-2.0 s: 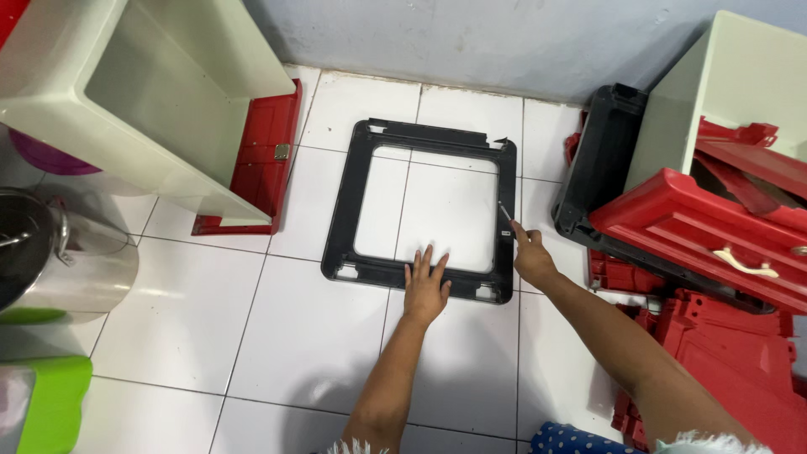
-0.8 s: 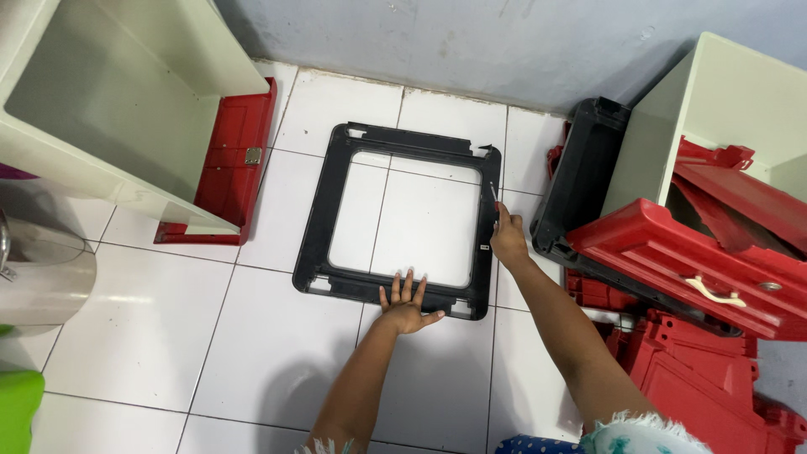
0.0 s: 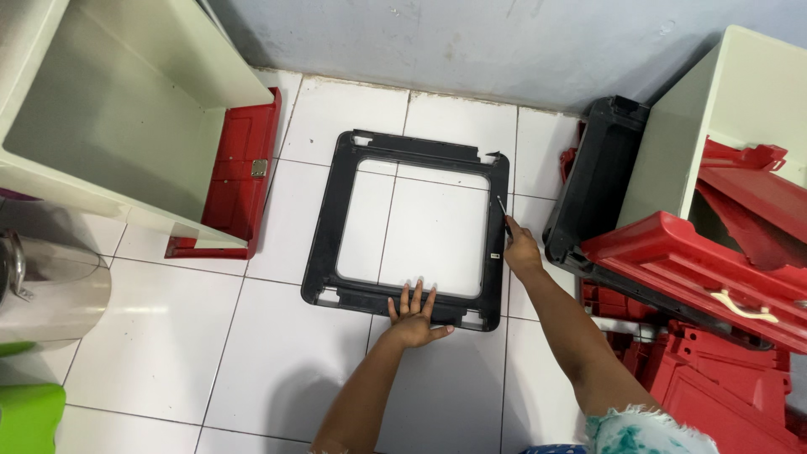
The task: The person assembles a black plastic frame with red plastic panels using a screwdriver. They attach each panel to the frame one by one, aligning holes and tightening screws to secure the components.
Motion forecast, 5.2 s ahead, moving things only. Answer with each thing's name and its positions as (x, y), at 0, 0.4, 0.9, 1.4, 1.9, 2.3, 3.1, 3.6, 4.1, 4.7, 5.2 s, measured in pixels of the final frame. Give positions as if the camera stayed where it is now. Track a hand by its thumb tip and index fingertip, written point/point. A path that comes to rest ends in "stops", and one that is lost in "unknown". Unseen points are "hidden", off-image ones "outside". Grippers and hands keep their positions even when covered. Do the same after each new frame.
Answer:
screwdriver with red and black handle: (507, 221) (499, 229) (460, 283) (461, 279) (469, 267) (436, 279) (411, 272) (441, 297) (524, 377) (710, 369) outside
left hand: (455, 329)/(433, 289) (453, 334)/(432, 288) (352, 279)/(322, 265) (344, 276)/(311, 266) (364, 297)/(356, 283) (334, 322)/(341, 282) (301, 309)/(291, 258) (297, 319)/(283, 265) (338, 327)/(331, 272) (575, 403)/(597, 348) (728, 372)/(779, 311)
right hand: (512, 242)/(509, 218) (504, 253)/(499, 225) (454, 335)/(457, 291) (455, 330)/(461, 290) (468, 297)/(466, 281) (444, 316)/(428, 296) (405, 301)/(412, 281) (437, 331)/(441, 312) (509, 423)/(521, 400) (688, 399)/(710, 381) (770, 382)/outside

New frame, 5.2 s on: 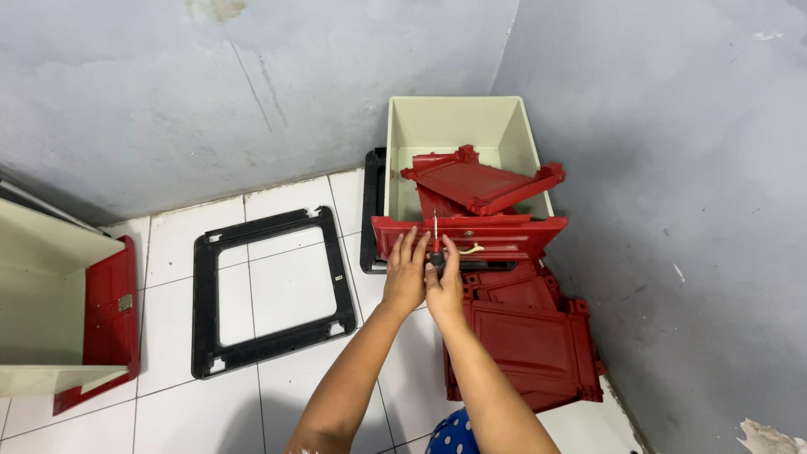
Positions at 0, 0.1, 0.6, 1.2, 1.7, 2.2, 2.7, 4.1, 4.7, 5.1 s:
screwdriver with red and black handle: (436, 243) (439, 241) (487, 239) (502, 238) (509, 235) (534, 243) (572, 245) (538, 237) (502, 243) (537, 242)
red plastic side panel: (479, 184) (479, 184) (479, 184) (479, 184) (461, 197) (461, 198) (448, 174) (436, 170) (396, 167) (423, 233)
left hand: (429, 274)/(426, 232) (429, 268)/(429, 224) (476, 230)/(476, 198) (473, 235)/(468, 217) (473, 237)/(458, 227) (469, 237)/(461, 234) (456, 251)/(453, 249) (425, 270)/(372, 247) (382, 263)/(378, 253) (348, 285)/(341, 259)
right hand: (430, 268)/(446, 238) (433, 262)/(447, 232) (472, 259)/(486, 235) (489, 255)/(499, 235) (492, 250)/(504, 234) (510, 247)/(515, 236) (538, 243)/(563, 232) (500, 239)/(518, 228) (483, 240)/(483, 230) (532, 225)/(535, 218)

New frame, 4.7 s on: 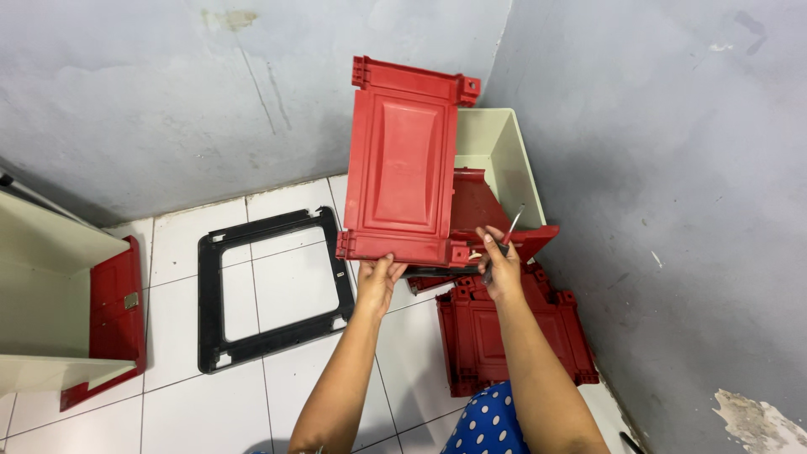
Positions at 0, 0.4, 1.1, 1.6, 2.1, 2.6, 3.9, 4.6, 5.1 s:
screwdriver with red and black handle: (506, 240) (539, 239) (547, 246) (541, 246) (537, 244) (524, 247) (541, 241) (509, 241) (512, 243)
red plastic side panel: (403, 164) (428, 229) (433, 214) (426, 214) (404, 209) (396, 200) (412, 215) (404, 223) (407, 228)
left hand: (389, 257)/(384, 247) (354, 278)/(346, 252) (365, 279)/(369, 268) (361, 273)/(370, 269) (341, 274)/(353, 269) (335, 273)/(348, 268) (337, 267)/(353, 269) (328, 266)/(339, 266) (331, 263)/(338, 264)
right hand: (488, 236)/(487, 227) (536, 222)/(538, 216) (553, 226)/(540, 226) (548, 228)/(535, 228) (545, 230)/(532, 227) (523, 236)/(517, 229) (535, 227)/(534, 230) (495, 240)/(498, 235) (499, 242)/(500, 242)

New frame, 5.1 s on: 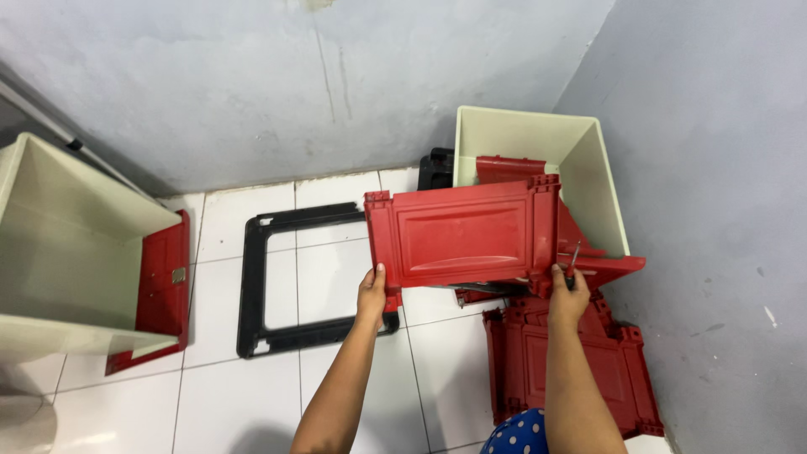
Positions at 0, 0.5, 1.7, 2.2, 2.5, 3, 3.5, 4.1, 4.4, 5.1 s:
black square plastic frame: (318, 277) (318, 277) (318, 277) (318, 277) (318, 277) (318, 277) (344, 249) (313, 241) (313, 241) (343, 242)
screwdriver with red and black handle: (571, 269) (543, 268) (377, 225) (288, 200) (308, 200) (334, 199) (337, 207) (294, 229) (282, 230) (392, 289)
red plastic side panel: (462, 238) (410, 227) (235, 233) (255, 228) (276, 226) (306, 217) (310, 214) (278, 223) (270, 215) (231, 212)
left hand: (381, 264)/(386, 265) (327, 263)/(344, 261) (211, 294)/(212, 297) (265, 293)/(250, 292) (290, 297)/(275, 291) (284, 289)/(279, 280) (296, 307)/(285, 301) (307, 292)/(284, 271) (294, 287)/(275, 269) (255, 281)/(255, 278)
right hand: (557, 265)/(557, 266) (527, 263)/(525, 265) (363, 247)/(378, 232) (275, 204)/(289, 213) (279, 215)/(287, 206) (329, 222)/(328, 205) (330, 229)/(331, 207) (290, 250)/(288, 232) (277, 242)/(277, 239) (401, 305)/(391, 279)

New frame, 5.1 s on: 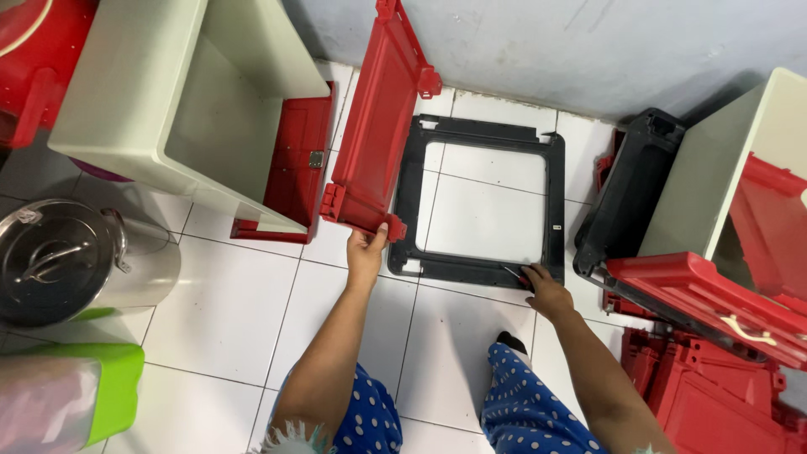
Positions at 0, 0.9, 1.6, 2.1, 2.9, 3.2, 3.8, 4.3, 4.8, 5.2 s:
black square plastic frame: (480, 199) (478, 196) (475, 200) (464, 207) (457, 216) (466, 211) (481, 212) stops
screwdriver with red and black handle: (523, 279) (511, 266) (502, 253) (453, 275) (491, 290) (504, 281) (511, 271) (499, 273) (507, 259) (508, 261)
red plastic side panel: (380, 126) (358, 126) (377, 124) (360, 123) (371, 124) (376, 130) (403, 147) (405, 149) stops
left hand: (384, 225)/(383, 219) (373, 223)/(373, 218) (382, 223)/(381, 219) (378, 219)/(380, 215) (382, 221)/(381, 218) (384, 223)/(383, 218) (394, 230)/(392, 229) (394, 232)/(391, 228) (393, 235)/(390, 232) (394, 236)/(388, 242)
right hand: (529, 302)/(525, 266) (523, 289)/(514, 261) (524, 268)/(505, 244) (456, 290)/(463, 269) (501, 326)/(495, 285) (504, 318)/(508, 280) (511, 285)/(516, 269) (502, 281)/(499, 272) (508, 268)/(507, 257) (506, 269)/(510, 259)

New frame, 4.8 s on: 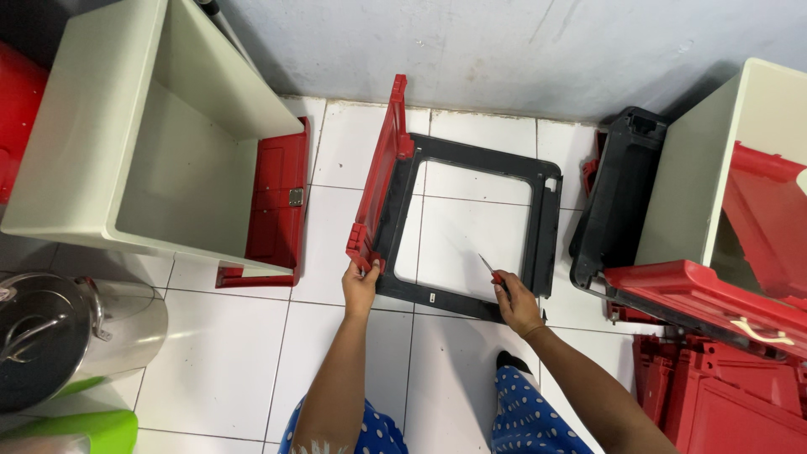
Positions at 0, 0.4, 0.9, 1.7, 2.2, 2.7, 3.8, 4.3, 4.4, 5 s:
screwdriver with red and black handle: (496, 276) (497, 278) (490, 287) (492, 294) (485, 302) (486, 301) (484, 302) (492, 294) stops
red plastic side panel: (382, 177) (385, 176) (380, 176) (384, 176) (383, 175) (372, 176) (369, 170) (364, 171) (366, 175) (368, 176)
right hand: (497, 286)/(495, 274) (495, 287)/(499, 276) (493, 300)/(488, 288) (496, 305)/(493, 294) (495, 325)/(485, 298) (497, 323)/(486, 296) (496, 326)/(486, 301) (494, 321)/(498, 300) stops

